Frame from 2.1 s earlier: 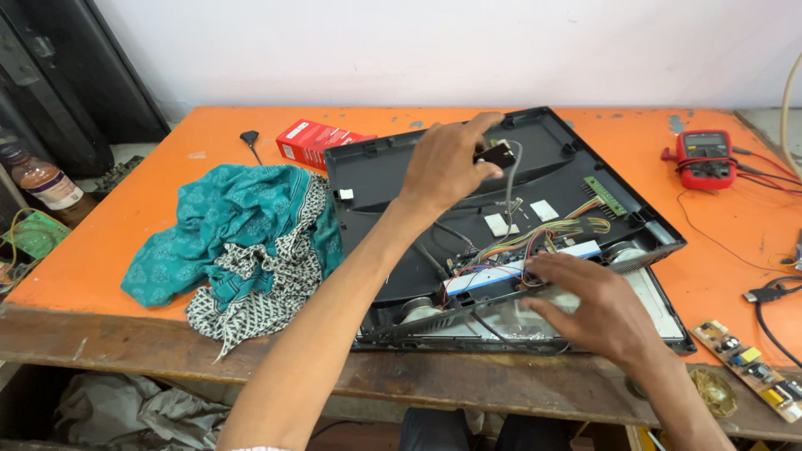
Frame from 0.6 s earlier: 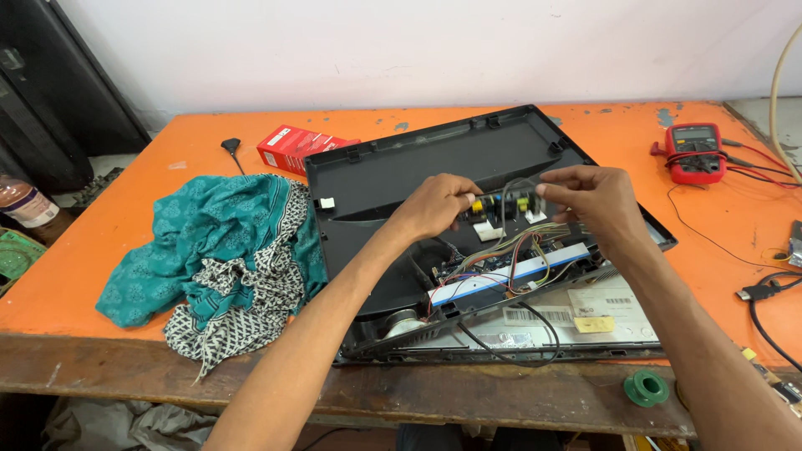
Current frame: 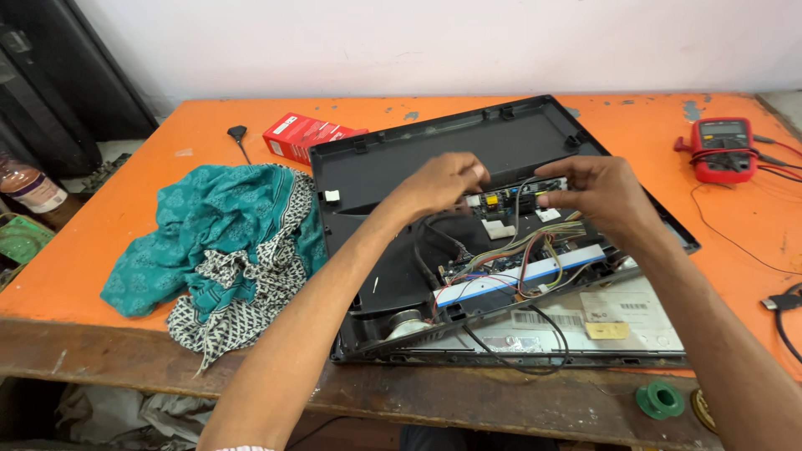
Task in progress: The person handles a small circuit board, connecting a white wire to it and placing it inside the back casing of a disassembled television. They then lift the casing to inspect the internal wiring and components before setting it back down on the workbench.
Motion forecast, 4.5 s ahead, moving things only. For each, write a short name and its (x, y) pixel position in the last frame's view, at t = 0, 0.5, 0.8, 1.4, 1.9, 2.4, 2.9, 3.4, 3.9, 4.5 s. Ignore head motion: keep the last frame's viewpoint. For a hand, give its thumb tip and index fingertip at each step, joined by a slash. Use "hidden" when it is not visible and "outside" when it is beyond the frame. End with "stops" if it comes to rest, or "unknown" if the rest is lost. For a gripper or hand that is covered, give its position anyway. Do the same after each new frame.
black television back casing: (491, 222) (491, 222) (491, 222) (491, 222) (491, 222) (491, 222) (491, 222) (485, 221) (504, 205) (520, 210)
left hand: (476, 168)/(480, 178) (455, 181)/(455, 179) (441, 222)/(453, 216) (456, 197)/(470, 193) (454, 194)/(470, 199) (459, 215)/(454, 167) (373, 279)/(310, 213) (354, 274)/(349, 236) (356, 230)/(367, 198) (366, 219)/(370, 182)
right hand: (543, 201)/(538, 175) (544, 185)/(544, 154) (539, 179)/(544, 145) (547, 189)/(541, 179) (545, 184)/(538, 169) (542, 181)/(539, 170) (551, 202)/(556, 183) (649, 220)/(655, 207) (692, 245)/(703, 238) (634, 226)/(654, 202)

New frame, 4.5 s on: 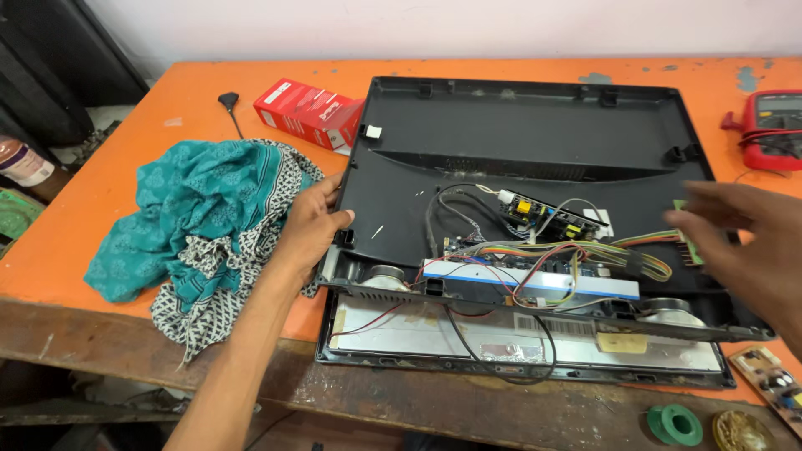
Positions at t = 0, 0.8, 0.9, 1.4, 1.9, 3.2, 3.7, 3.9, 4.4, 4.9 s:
black television back casing: (533, 203) (538, 188) (539, 193) (516, 192) (514, 180) outside outside outside outside outside
left hand: (354, 216)/(359, 173) (362, 197)/(367, 177) (364, 198)/(372, 188) (367, 193)/(377, 189) (362, 162)/(375, 162) (503, 203)/(522, 161) (558, 181)/(577, 158) (578, 170)/(590, 146) (485, 304)/(496, 266) (397, 289)/(423, 276)
right hand: (668, 227)/(695, 197) (526, 247)/(531, 198) (525, 289)/(532, 233) (531, 295)/(513, 248) (574, 261)/(546, 233) outside outside outside outside outside

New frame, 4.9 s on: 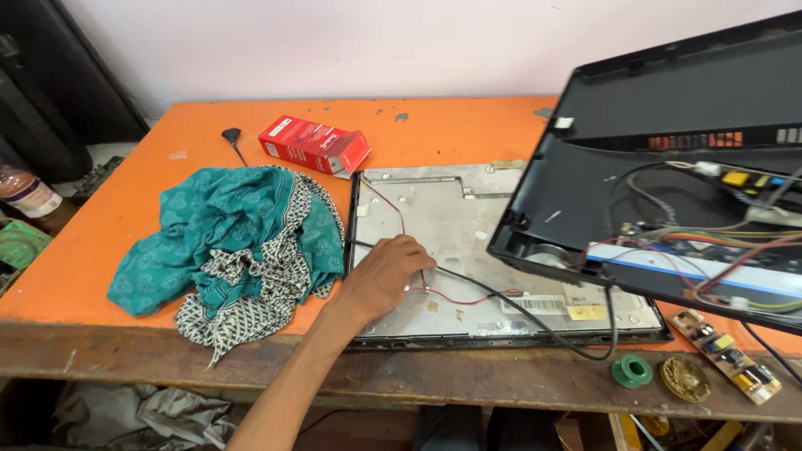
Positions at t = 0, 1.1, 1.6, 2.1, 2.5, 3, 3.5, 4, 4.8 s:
black television back casing: (708, 175) (633, 176) (564, 190) (651, 167) (648, 145) (660, 89) (553, 101) (488, 158) (528, 171)
small black circuit board: (761, 183) (761, 183) (761, 183) (761, 183) (617, 152) (616, 128) hidden hidden hidden
thin red and black wire: (400, 215) (430, 156) (392, 172) (401, 225) stops
left hand: (407, 277)/(429, 265) (430, 161)/(433, 157) (451, 192)/(454, 190) (418, 203)/(432, 164) (670, 234)/(628, 117) (647, 166)/(625, 62) (529, 130)/(537, 76) (507, 169)/(516, 142) (500, 187)/(515, 161)
right hand: outside (783, 297)/(789, 265) (700, 286)/(694, 265) outside/(794, 234) outside (787, 105)/(790, 54) (499, 60)/outside (404, 156)/(360, 50) (411, 205)/(357, 130)

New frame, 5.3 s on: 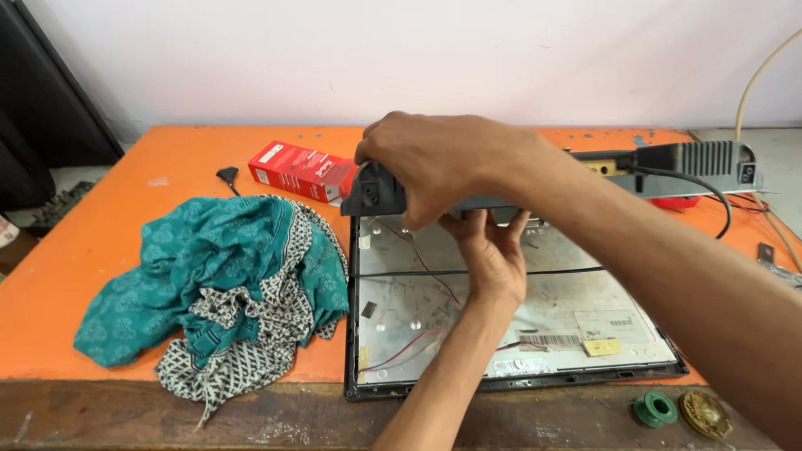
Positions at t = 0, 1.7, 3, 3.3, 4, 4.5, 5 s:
black television back casing: (545, 178) (542, 154) (516, 126) (509, 155) (516, 152) (519, 152) (559, 145)
black power cord: (551, 272) (551, 272) (551, 272) (551, 272) (575, 226) (602, 273) (602, 273)
left hand: (483, 204)/(440, 190) (363, 143)/(360, 126) (327, 56)/(323, 72) (328, 95)/(301, 79) (343, 325)/(342, 319) (465, 216)/(471, 172) (505, 92)/(465, 68)

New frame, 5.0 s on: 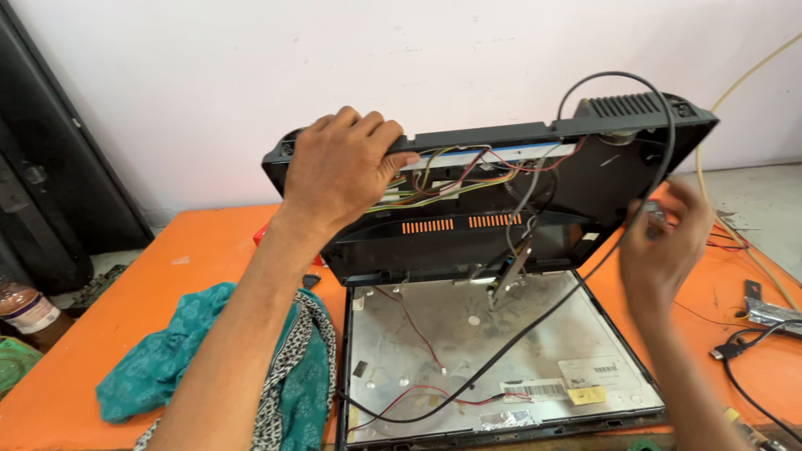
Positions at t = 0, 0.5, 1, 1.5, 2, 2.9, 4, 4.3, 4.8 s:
small black circuit board: (509, 276) (494, 266) (489, 270) (490, 276) (498, 279) (466, 264) (434, 211) (434, 212) (436, 218)
right hand: (620, 207)/(648, 199) (492, 249)/(525, 227) (501, 299)/(480, 241) (482, 301)/(522, 238) (477, 306)/(526, 252) (490, 276)/(485, 243) (411, 227)/(425, 203) (414, 228)/(429, 221) (433, 222)/(433, 232)

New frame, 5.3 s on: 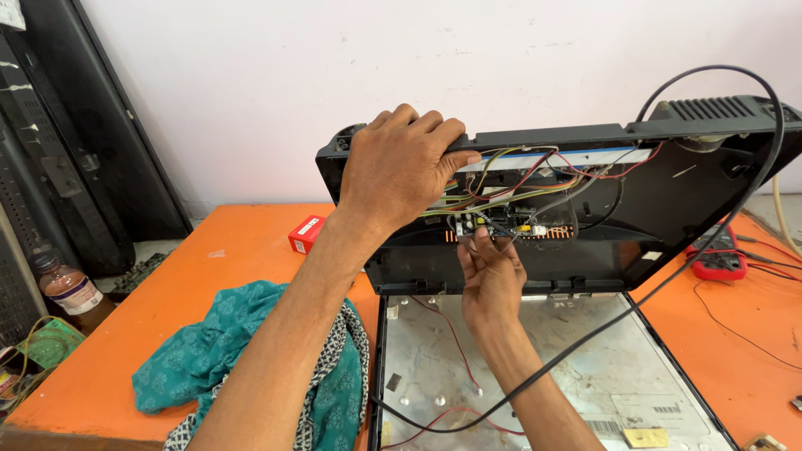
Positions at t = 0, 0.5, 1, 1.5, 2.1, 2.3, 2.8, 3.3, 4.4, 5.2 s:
black television back casing: (539, 204) (537, 193) (529, 187) (525, 184) (537, 197) (541, 209) (536, 200) (563, 314) (541, 339) (541, 339)
small black circuit board: (499, 225) (490, 203) (483, 195) (480, 192) (578, 288) (578, 288) (578, 288) (578, 288) (557, 319) (615, 291)
black power cord: (589, 335) (589, 335) (589, 335) (589, 335) (589, 335) (589, 335) (589, 335) (589, 335) (589, 335) (510, 318)
left hand: (481, 161)/(451, 145) (480, 139)/(451, 128) (475, 125)/(455, 112) (476, 122)/(455, 111) (478, 135)/(460, 88) (428, 163)/(386, 116) (363, 163)/(357, 167) (401, 230)/(391, 255) (512, 334)/(495, 335) (522, 296)/(539, 306)
right hand: (481, 232)/(490, 236) (466, 211)/(470, 204) (460, 207)/(464, 210) (462, 214)/(472, 218) (704, 202)/(761, 189) (695, 187)/(702, 202) (730, 158)/(735, 173) (681, 233)/(696, 260) (574, 373)/(553, 323) (612, 326)/(626, 287)

